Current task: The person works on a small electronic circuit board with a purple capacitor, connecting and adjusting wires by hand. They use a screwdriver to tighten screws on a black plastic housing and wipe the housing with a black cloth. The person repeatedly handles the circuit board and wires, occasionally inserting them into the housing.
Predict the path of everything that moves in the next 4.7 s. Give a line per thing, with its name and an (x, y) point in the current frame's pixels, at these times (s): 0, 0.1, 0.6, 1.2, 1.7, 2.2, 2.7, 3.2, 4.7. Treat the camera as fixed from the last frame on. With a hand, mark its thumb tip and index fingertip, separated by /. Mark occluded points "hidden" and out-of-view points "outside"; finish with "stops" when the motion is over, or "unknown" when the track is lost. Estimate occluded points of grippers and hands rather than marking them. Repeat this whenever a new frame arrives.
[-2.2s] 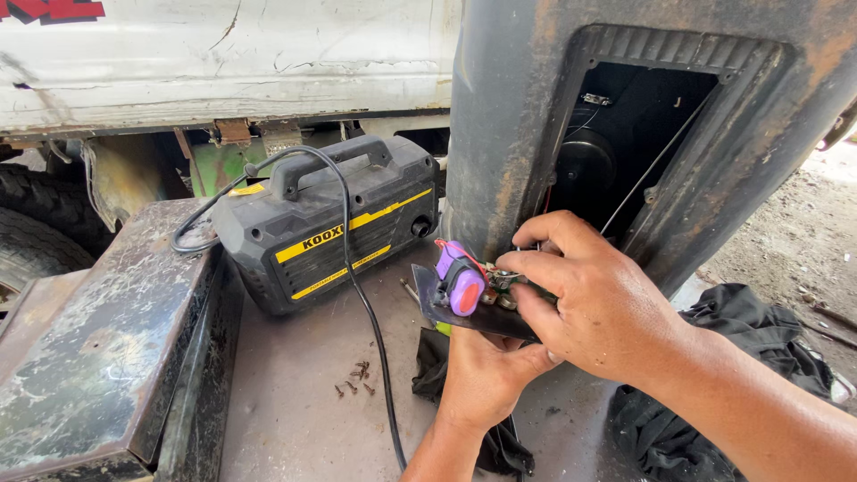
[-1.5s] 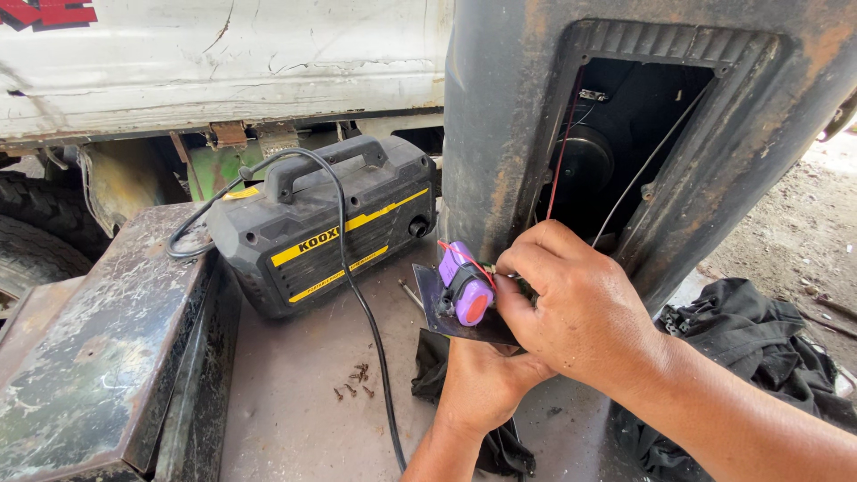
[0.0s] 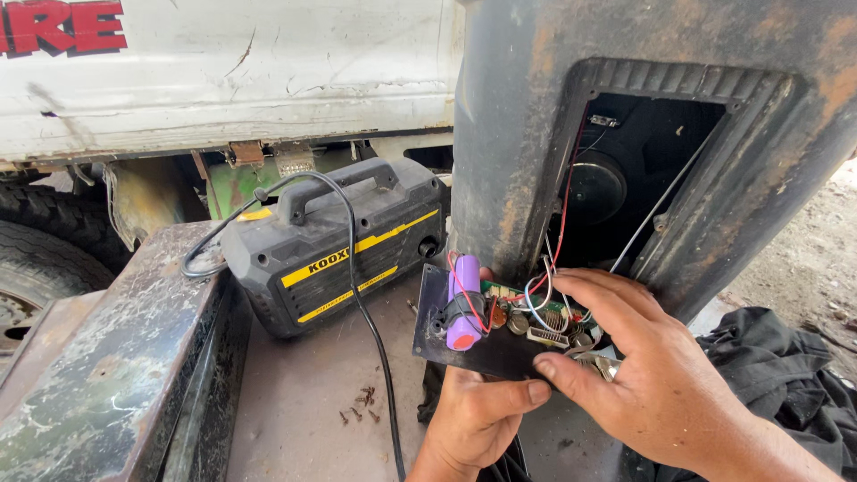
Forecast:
circuit board panel with purple battery and wires: (506, 328) (508, 321) (505, 313) (502, 303) (505, 302) (503, 289) (517, 274) (545, 274) (556, 264)
left hand: (541, 398)/(492, 271) (537, 396)/(493, 272) (533, 381)/(521, 307) (522, 365)/(519, 310) (521, 359)/(521, 306) (520, 350)/(517, 302) (477, 307)/(428, 242) (545, 273)/(516, 210) (551, 278)/(500, 232)
right hand: (547, 360)/(557, 280) (546, 369)/(555, 279) (549, 336)/(557, 291) (547, 334)/(561, 286) (554, 338)/(584, 272) (533, 334)/(538, 249) (553, 302)/(567, 232) (561, 308)/(574, 235) (566, 312)/(578, 239)

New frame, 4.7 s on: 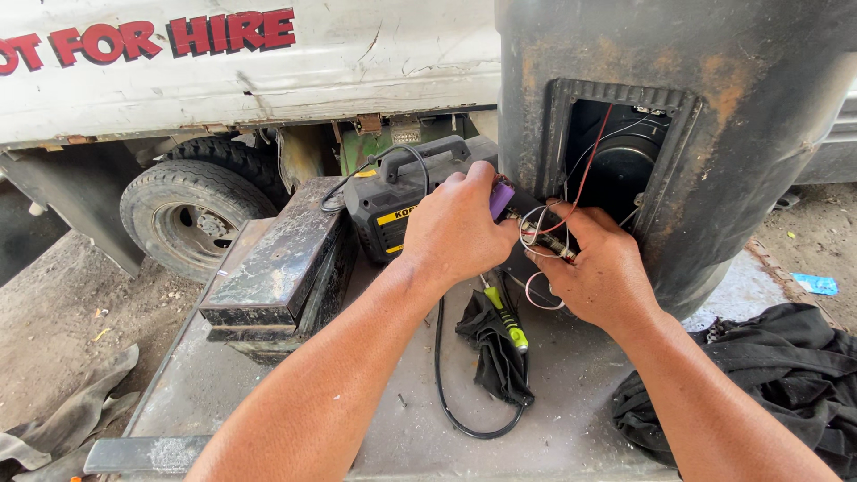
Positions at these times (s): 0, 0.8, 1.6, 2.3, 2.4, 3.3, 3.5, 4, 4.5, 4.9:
circuit board panel with purple battery and wires: (525, 217) (505, 218) (487, 212) (501, 214) (502, 214) (501, 206) stops
left hand: (511, 223)/(486, 192) (508, 224)/(521, 228) (503, 225)/(506, 225) (506, 226)/(511, 225) (507, 225)/(514, 224) (508, 219)/(516, 221) (505, 219)/(516, 225) (504, 218)/(514, 226) (506, 220)/(518, 222) (519, 221)/(523, 220)
right hand: (533, 251)/(552, 203) (545, 252)/(551, 202) (524, 250)/(514, 216) (544, 243)/(541, 196) (538, 240)/(538, 198) (535, 234)/(519, 203) stops

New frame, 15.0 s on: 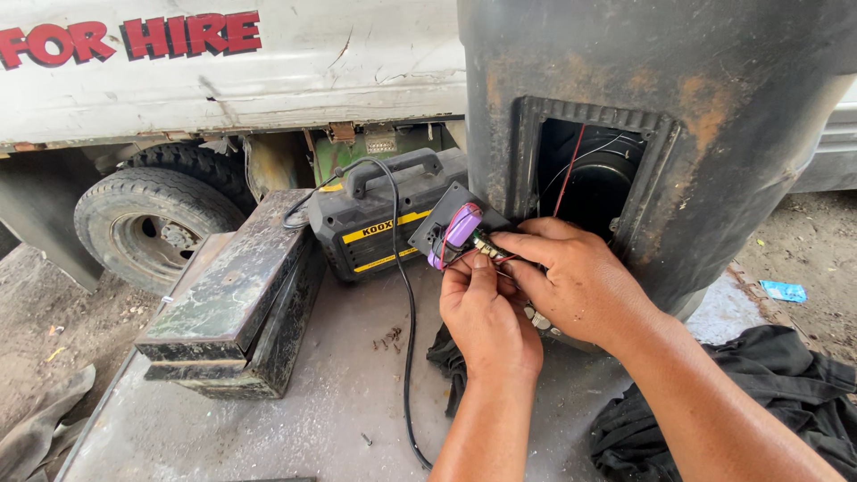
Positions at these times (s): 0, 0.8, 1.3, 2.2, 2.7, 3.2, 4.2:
left hand: (479, 255)/(488, 257) (481, 255)/(487, 257) (479, 256)/(487, 257) (487, 273)/(496, 271) (486, 284)/(490, 275) (483, 285)/(498, 282) (487, 280)/(503, 281)
right hand: (512, 264)/(498, 236) (514, 263)/(501, 236) (514, 264)/(500, 236) (513, 267)/(501, 236) (507, 296)/(499, 263) (504, 293)/(504, 281) (507, 297)/(496, 274)

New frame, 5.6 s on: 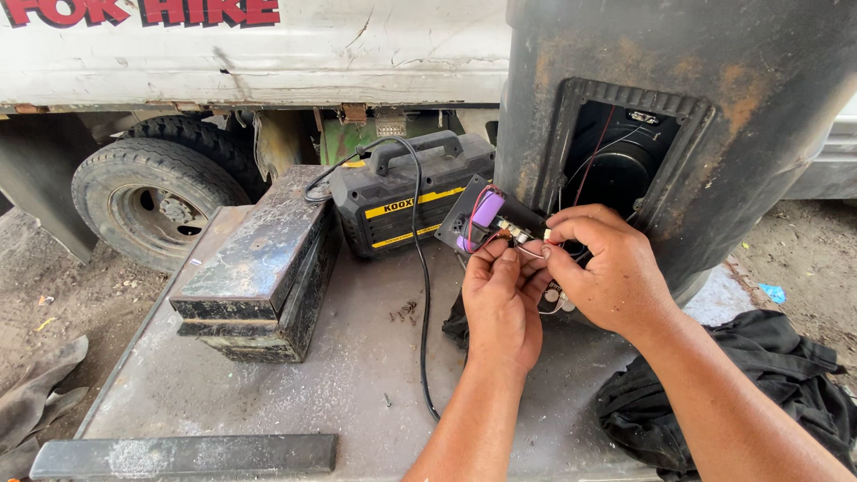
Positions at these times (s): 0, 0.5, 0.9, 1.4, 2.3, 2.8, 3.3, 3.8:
left hand: (508, 250)/(511, 241) (513, 241)/(522, 238) (512, 239)/(520, 236) (513, 233)/(518, 234) (512, 233)/(516, 234) (509, 235)/(512, 235) stops
right hand: (553, 249)/(556, 236) (546, 243)/(547, 224) (548, 246)/(539, 219) (547, 251)/(540, 226) (544, 250)/(538, 227) (545, 252)/(538, 228) (569, 254)/(544, 218) (592, 228)/(575, 200)

